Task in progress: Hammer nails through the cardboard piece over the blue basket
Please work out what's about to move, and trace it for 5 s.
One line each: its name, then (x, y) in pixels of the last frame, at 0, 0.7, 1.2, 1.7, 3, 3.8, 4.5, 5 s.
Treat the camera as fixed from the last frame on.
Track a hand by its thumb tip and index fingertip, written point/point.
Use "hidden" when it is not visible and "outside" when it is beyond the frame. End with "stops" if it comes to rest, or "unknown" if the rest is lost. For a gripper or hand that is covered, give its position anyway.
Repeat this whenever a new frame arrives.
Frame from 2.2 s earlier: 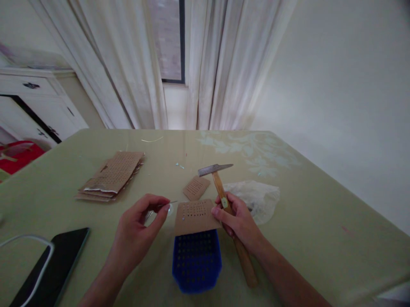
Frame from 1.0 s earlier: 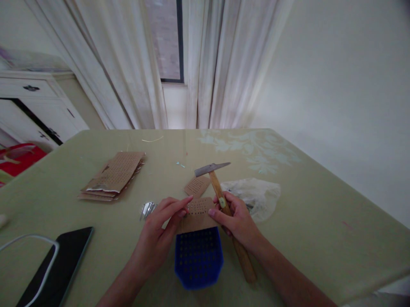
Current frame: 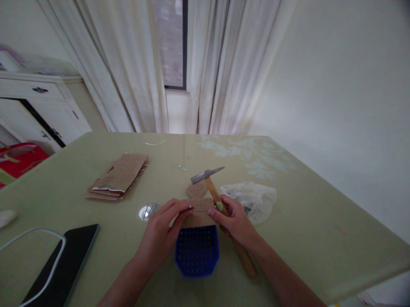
wooden-handled hammer: (222, 211) (222, 211) (229, 201) (227, 205) (224, 220) (228, 204) (225, 209) (223, 211)
small steel nail: hidden hidden hidden hidden hidden (158, 207) (172, 196) (180, 203)
left hand: (188, 210)/(194, 210) (188, 208)/(193, 209) (188, 209)/(194, 209) (187, 210)/(193, 213) (191, 220)/(189, 194) (155, 206)/(156, 211) (170, 198)/(170, 192) (178, 206)/(177, 203)
right hand: (207, 209)/(211, 209) (207, 209)/(211, 209) (227, 201)/(227, 214) (227, 213)/(224, 216) (225, 223)/(223, 226) (222, 191)/(218, 197) (212, 207)/(213, 203) (209, 206)/(212, 205)

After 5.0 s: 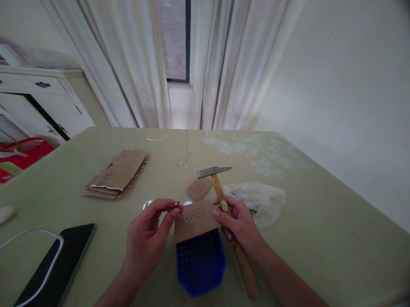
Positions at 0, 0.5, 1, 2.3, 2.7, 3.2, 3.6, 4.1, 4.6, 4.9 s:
wooden-handled hammer: (227, 214) (226, 214) (226, 214) (238, 214) (230, 219) (238, 224) (225, 226) (223, 227) (227, 203) (229, 209)
small steel nail: (179, 206) (186, 211) (184, 208) (187, 211) (187, 211) hidden hidden hidden hidden hidden
left hand: (177, 209)/(176, 205) (183, 213)/(185, 213) (182, 211)/(185, 211) (183, 210)/(189, 213) (184, 212)/(190, 214) (189, 220)/(191, 202) (192, 224)/(190, 200) (190, 223)/(187, 197) (148, 191)/(148, 187) (159, 206)/(157, 211)
right hand: (211, 210)/(215, 207) (211, 209)/(214, 207) (211, 207)/(214, 205) (235, 227)/(231, 228) (229, 229)/(225, 228) (236, 235)/(225, 225) (228, 238)/(219, 229) (225, 235)/(215, 223) (219, 190)/(215, 192) (220, 196)/(216, 198)

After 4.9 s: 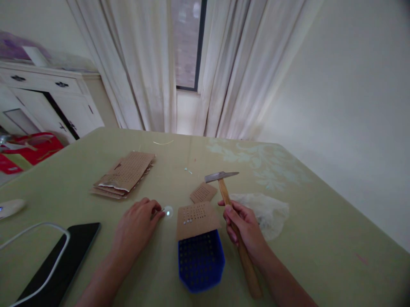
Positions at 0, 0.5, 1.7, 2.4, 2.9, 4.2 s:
wooden-handled hammer: (233, 218) (228, 221) (224, 223) (223, 223) (232, 215) (247, 230)
small steel nail: (163, 212) (179, 206) (192, 211) (192, 210) (194, 210) (198, 215)
left hand: (163, 210)/(160, 215) (175, 204)/(173, 196) (191, 212)/(194, 214) (192, 211)/(195, 215) (193, 211)/(196, 216) (196, 217)/(201, 222)
right hand: (225, 205)/(220, 206) (218, 212)/(213, 210) (211, 218)/(209, 214) (210, 219)/(208, 217) (229, 223)/(232, 235) (248, 244)/(235, 231)

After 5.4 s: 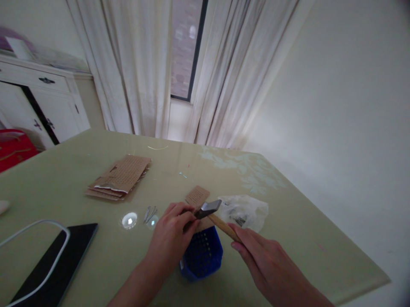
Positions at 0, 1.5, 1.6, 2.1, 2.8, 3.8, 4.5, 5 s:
wooden-handled hammer: (230, 232) (228, 211) (227, 206) (221, 217) (219, 220) (218, 220) (233, 221) (235, 221)
small steel nail: hidden hidden hidden (158, 213) (193, 213) (195, 212) (198, 213) (198, 214)
left hand: (194, 219)/(197, 224) (178, 203)/(177, 199) (160, 201)/(160, 203) (153, 211)/(153, 218) (193, 216)/(195, 216) (194, 215)/(196, 214) (195, 214)/(198, 216) (195, 214)/(200, 217)
right hand: (236, 245)/(225, 230) (223, 200)/(219, 205) (218, 195)/(217, 202) (212, 209)/(211, 213) (207, 217)/(208, 213) (206, 216)/(207, 214) (237, 229)/(231, 233) (236, 230)/(228, 228)

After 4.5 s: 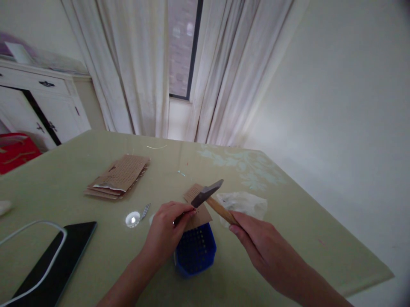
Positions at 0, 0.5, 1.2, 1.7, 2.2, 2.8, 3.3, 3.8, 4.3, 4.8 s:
wooden-handled hammer: (228, 217) (230, 217) (223, 223) (226, 209) (223, 211) (217, 217) (216, 218) (215, 218) (227, 211) (231, 213)
small steel nail: hidden hidden hidden hidden (147, 209) (181, 203) (191, 209) (193, 208) (195, 210) (196, 211)
left hand: (191, 210)/(195, 212) (191, 211)/(196, 213) (195, 220)/(194, 202) (195, 217)/(195, 200) (144, 208)/(141, 214) (180, 203)/(178, 202) (191, 211)/(190, 211) (193, 211)/(192, 211) (194, 213)/(196, 214) (193, 212)/(198, 212)
right hand: (232, 225)/(226, 228) (231, 226)/(223, 223) (225, 231)/(219, 231) (221, 204)/(217, 214) (219, 198)/(212, 204) (210, 207)/(205, 211) (207, 211)/(204, 213) (207, 210)/(203, 212) (226, 217)/(226, 226) (234, 224)/(226, 223)

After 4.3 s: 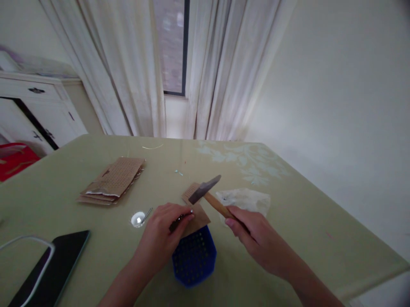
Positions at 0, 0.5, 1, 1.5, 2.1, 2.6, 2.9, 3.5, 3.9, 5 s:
wooden-handled hammer: (225, 212) (229, 215) (224, 223) (225, 222) (221, 207) (219, 212) (217, 215) (214, 217) (214, 217) (232, 216)
small steel nail: hidden hidden hidden hidden hidden (151, 212) (153, 212) (188, 211) (191, 213) (192, 212)
left hand: (190, 216)/(193, 216) (189, 215)/(195, 214) (190, 218)/(195, 219) (194, 225)/(190, 199) (149, 205)/(148, 206) (145, 214)/(146, 216) (148, 212)/(147, 217) (189, 214)/(189, 214) (190, 215)/(191, 217) (191, 216)/(194, 217)
right hand: (224, 219)/(225, 229) (232, 228)/(224, 226) (229, 231)/(223, 233) (226, 232)/(219, 227) (212, 194)/(209, 197) (211, 200)/(207, 204) (205, 209)/(204, 208) (201, 215)/(201, 210) (201, 215)/(201, 211) (229, 221)/(231, 232)

